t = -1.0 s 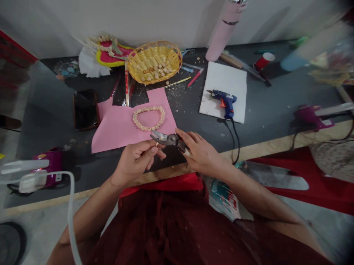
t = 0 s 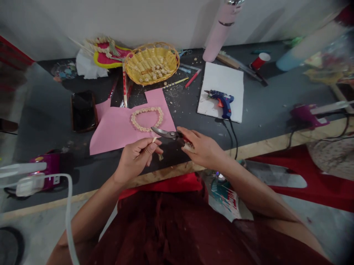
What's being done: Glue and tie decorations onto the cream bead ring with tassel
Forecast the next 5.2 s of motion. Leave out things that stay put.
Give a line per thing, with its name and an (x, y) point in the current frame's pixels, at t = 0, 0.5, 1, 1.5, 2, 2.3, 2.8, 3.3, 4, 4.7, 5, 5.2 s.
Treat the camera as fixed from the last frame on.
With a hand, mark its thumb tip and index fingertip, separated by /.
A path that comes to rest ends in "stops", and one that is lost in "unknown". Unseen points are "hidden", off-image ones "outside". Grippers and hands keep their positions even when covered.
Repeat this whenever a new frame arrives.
pruning shears with red and cream handles: (176, 136) (193, 124) stops
thin cream stick: (152, 144) (146, 145) (146, 145) (148, 145) (157, 146) (158, 147) (160, 148) (159, 149) (158, 148) (158, 148) (155, 147) (158, 149)
left hand: (156, 143)/(160, 144) (152, 144)/(155, 138) (151, 145)/(156, 141) (152, 142)/(154, 139) (159, 145)/(161, 144) (161, 148)/(162, 146) (164, 149)/(164, 149) (163, 149)/(163, 151) (159, 149)/(158, 151) (160, 149)/(159, 151) (157, 148)/(156, 150) (160, 149)/(159, 151)
right hand: (183, 147)/(178, 129) (192, 129)/(196, 117) (178, 92)/(174, 92) (177, 128)/(172, 130) (168, 142)/(164, 146) (167, 145)/(166, 144) (169, 146)/(165, 144) (164, 147)/(163, 149) (163, 146)/(162, 149) (163, 146)/(162, 148) (177, 138)/(177, 140) (178, 137)/(179, 138)

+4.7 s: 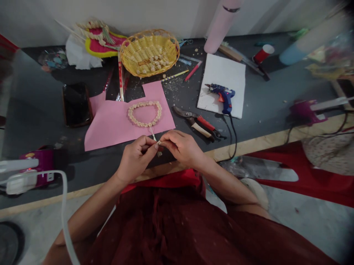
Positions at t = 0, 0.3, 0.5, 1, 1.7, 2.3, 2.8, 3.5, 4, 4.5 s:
pruning shears with red and cream handles: (194, 120) (194, 120) (194, 120) (195, 119) (200, 117) (174, 135) (172, 138) (174, 136) (175, 138) (177, 138)
thin cream stick: (157, 144) (153, 143) (157, 145) (156, 143) (150, 142) (146, 135) (150, 139) (152, 139) (154, 142) (156, 143)
left hand: (158, 145)/(157, 147) (155, 144)/(154, 146) (158, 145)/(157, 147) (157, 145)/(157, 147) (154, 141)/(152, 145) (152, 133)/(151, 136) (157, 138)/(155, 141) (156, 140)/(154, 141) (159, 142)/(158, 145) (161, 142)/(162, 146)
right hand: (162, 142)/(160, 145) (175, 134)/(176, 136) (177, 132)/(178, 133) (199, 122)/(199, 120) (200, 134)/(200, 127) (185, 150)/(175, 141) (182, 152)/(176, 136) (182, 147)/(176, 128) (186, 148)/(175, 130) (188, 149)/(178, 130)

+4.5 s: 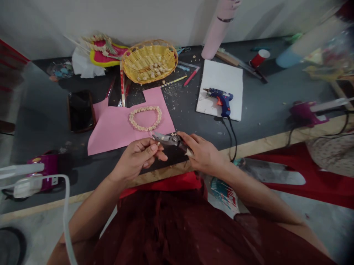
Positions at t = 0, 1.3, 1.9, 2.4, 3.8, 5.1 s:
pruning shears with red and cream handles: (176, 141) (177, 142) (176, 141) (176, 142) (180, 136) (187, 118)
thin cream stick: (155, 146) (156, 150) (157, 146) (156, 149) (156, 143) (142, 142)
left hand: (160, 145)/(161, 150) (160, 151)/(165, 154) (159, 147)/(163, 145) (161, 150)/(166, 153) (162, 141)/(163, 146) (146, 140)/(152, 145)
right hand: (188, 152)/(177, 134) (189, 153)/(177, 133) (185, 152)/(177, 134) (187, 154)/(176, 133) (187, 147)/(179, 132) (166, 92)/(156, 86)

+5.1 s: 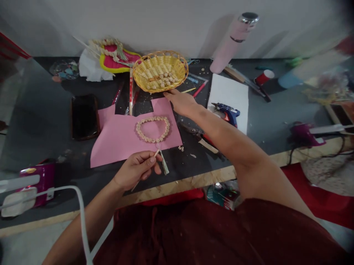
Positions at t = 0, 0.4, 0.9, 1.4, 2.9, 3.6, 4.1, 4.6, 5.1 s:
pruning shears with red and cream handles: (200, 135) (200, 135) (200, 135) (200, 135) (202, 138) (221, 141) (224, 173) (194, 161) (190, 161)
thin cream stick: (152, 158) (154, 158) (156, 159) (156, 159) (162, 165) (163, 163) stops
left hand: (158, 157)/(161, 161) (160, 157)/(163, 161) (163, 158)/(164, 162) (162, 158)/(164, 162) (166, 168)/(166, 163) (167, 165)/(167, 162) (169, 163)/(168, 161) (170, 163)/(168, 161) (172, 162)/(170, 167)
right hand: (175, 103)/(165, 95) (175, 103)/(166, 97) (176, 96)/(171, 98) (173, 96)/(172, 96) (201, 147)/(201, 143) (216, 146)/(210, 142) (227, 197)/(223, 188) (201, 172)/(192, 160) (195, 172)/(188, 161)

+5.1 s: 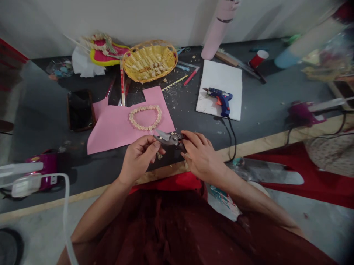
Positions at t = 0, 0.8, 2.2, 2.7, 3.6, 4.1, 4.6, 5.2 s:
thin cream stick: (154, 142) (154, 145) (157, 145) (158, 146) (158, 147) (159, 147) (160, 147) (159, 150)
left hand: (160, 142)/(159, 148) (162, 144)/(163, 149) (166, 146)/(165, 148) (166, 147)/(167, 150) (164, 147)/(168, 149) (164, 147)/(169, 150) (166, 147)/(169, 149) (168, 150)/(171, 155)
right hand: (186, 153)/(179, 144) (182, 154)/(179, 145) (187, 151)/(176, 135) (188, 152)/(176, 133) (190, 151)/(176, 135) (190, 150)/(177, 131) (190, 151)/(176, 134) (188, 152)/(174, 133)

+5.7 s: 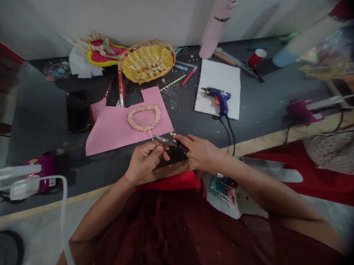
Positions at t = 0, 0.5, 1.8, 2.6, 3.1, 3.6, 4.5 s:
pruning shears with red and cream handles: (176, 144) (177, 141) (176, 141) (182, 136) (192, 119) (192, 124) (192, 124)
thin cream stick: (158, 146) (157, 148) (159, 147) (156, 145) (151, 145) (147, 147) (145, 144)
left hand: (165, 146)/(167, 150) (165, 148)/(168, 152) (165, 147)/(170, 150) (161, 144)/(165, 148) (157, 144)/(162, 143) (155, 146)/(159, 144) (150, 142)/(156, 143)
right hand: (187, 152)/(173, 139) (189, 151)/(175, 132) (187, 150)/(175, 132) (188, 145)/(180, 131) (191, 128)/(194, 112) (199, 91)/(193, 89) unknown

